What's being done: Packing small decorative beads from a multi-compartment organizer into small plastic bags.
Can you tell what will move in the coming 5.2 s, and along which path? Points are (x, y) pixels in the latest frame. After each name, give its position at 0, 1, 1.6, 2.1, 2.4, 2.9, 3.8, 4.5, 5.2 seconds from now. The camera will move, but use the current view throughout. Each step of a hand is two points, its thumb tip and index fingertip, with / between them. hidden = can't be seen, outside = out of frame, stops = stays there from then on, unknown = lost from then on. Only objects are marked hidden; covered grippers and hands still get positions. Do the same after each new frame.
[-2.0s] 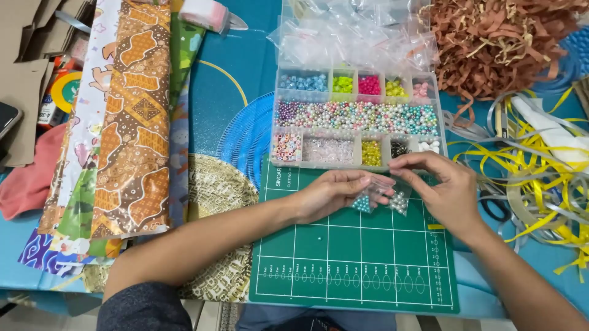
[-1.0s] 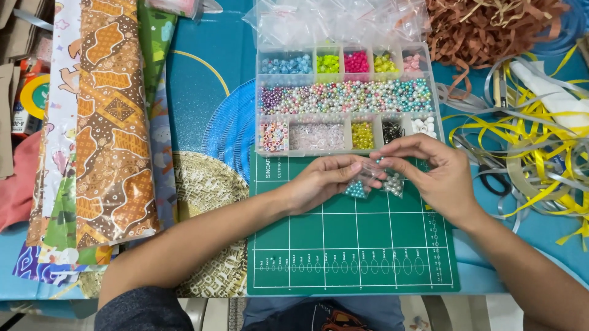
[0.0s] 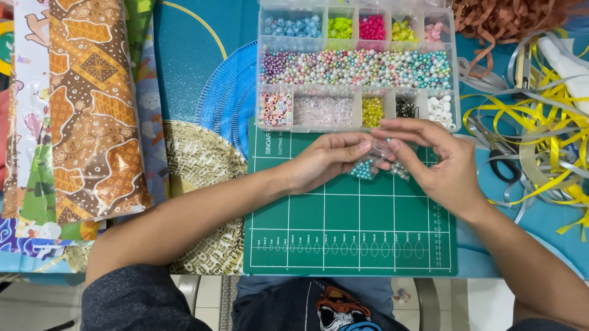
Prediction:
right hand: (390, 144)/(381, 124) (440, 63)/(435, 51) (433, 74)/(421, 57) (434, 65)/(432, 60) (433, 61)/(434, 56) (449, 45)/(446, 40) (442, 51)/(449, 40) (390, 132)/(385, 124) (388, 136)/(377, 126)

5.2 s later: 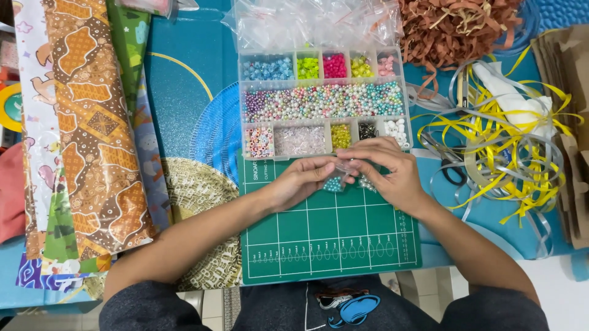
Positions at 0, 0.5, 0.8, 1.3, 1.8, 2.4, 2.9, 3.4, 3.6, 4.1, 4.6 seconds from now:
right hand: (351, 162)/(342, 154) (384, 117)/(373, 113) (389, 94)/(383, 89) (378, 97)/(376, 87) (377, 91)/(380, 88) (357, 159)/(353, 154) (354, 159)/(347, 153) (354, 159)/(347, 141) (355, 160)/(344, 145) (376, 98)/(376, 91) (372, 98)/(374, 93)

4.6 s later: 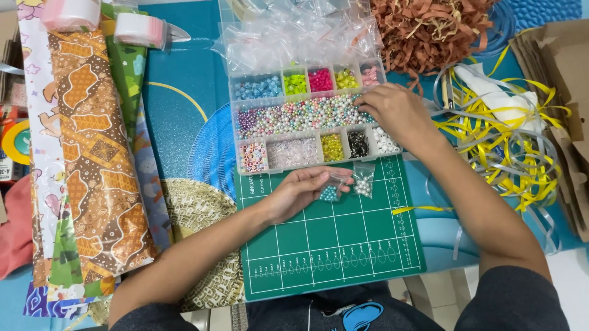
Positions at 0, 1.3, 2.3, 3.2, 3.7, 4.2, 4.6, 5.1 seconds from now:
right hand: (358, 110)/(359, 105) (347, 171)/(336, 165) (348, 174)/(338, 167) (347, 171)/(341, 163) (347, 172)/(339, 164) (373, 124)/(369, 114) (380, 99)/(372, 94) (374, 109)/(368, 109)

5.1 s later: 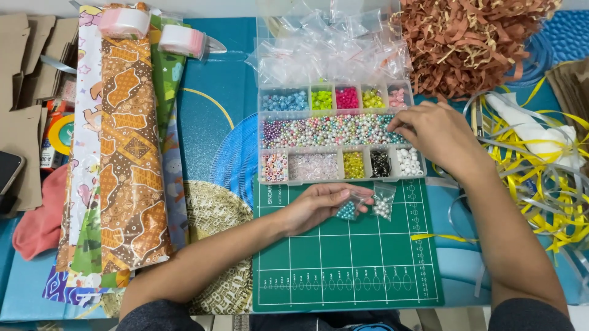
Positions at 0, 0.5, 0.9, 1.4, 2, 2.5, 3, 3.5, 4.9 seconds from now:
right hand: (398, 131)/(392, 131) (396, 135)/(385, 129) (397, 138)/(386, 130) (395, 134)/(387, 127) (379, 158)/(375, 153) (370, 185)/(364, 181) (364, 189)/(359, 186) (406, 125)/(405, 121) (394, 139)/(387, 130)

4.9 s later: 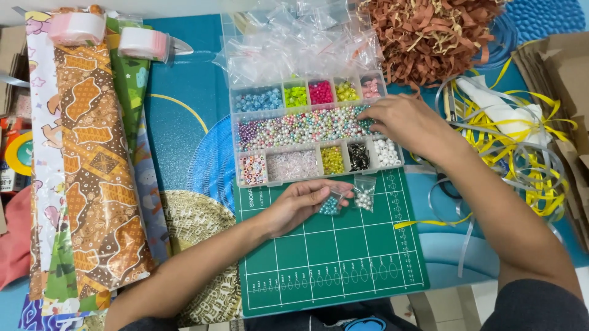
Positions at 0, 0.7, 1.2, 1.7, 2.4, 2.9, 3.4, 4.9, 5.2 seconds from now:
right hand: (372, 130)/(364, 122) (365, 120)/(363, 116) (363, 137)/(358, 131) (349, 183)/(341, 180) (345, 183)/(337, 180) (347, 184)/(337, 178) (348, 183)/(337, 178) (344, 187)/(328, 180) (384, 112)/(375, 108)

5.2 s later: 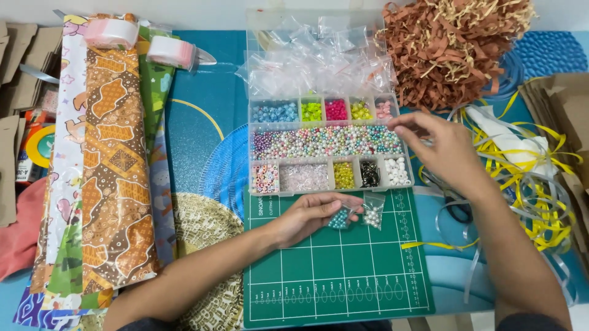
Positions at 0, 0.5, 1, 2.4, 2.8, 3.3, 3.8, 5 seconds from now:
right hand: (396, 131)/(388, 126) (379, 137)/(376, 134) (377, 143)/(375, 136) (363, 198)/(349, 194) (363, 201)/(352, 197) (363, 200)/(354, 193) (368, 191)/(358, 183) (369, 137)/(369, 131)

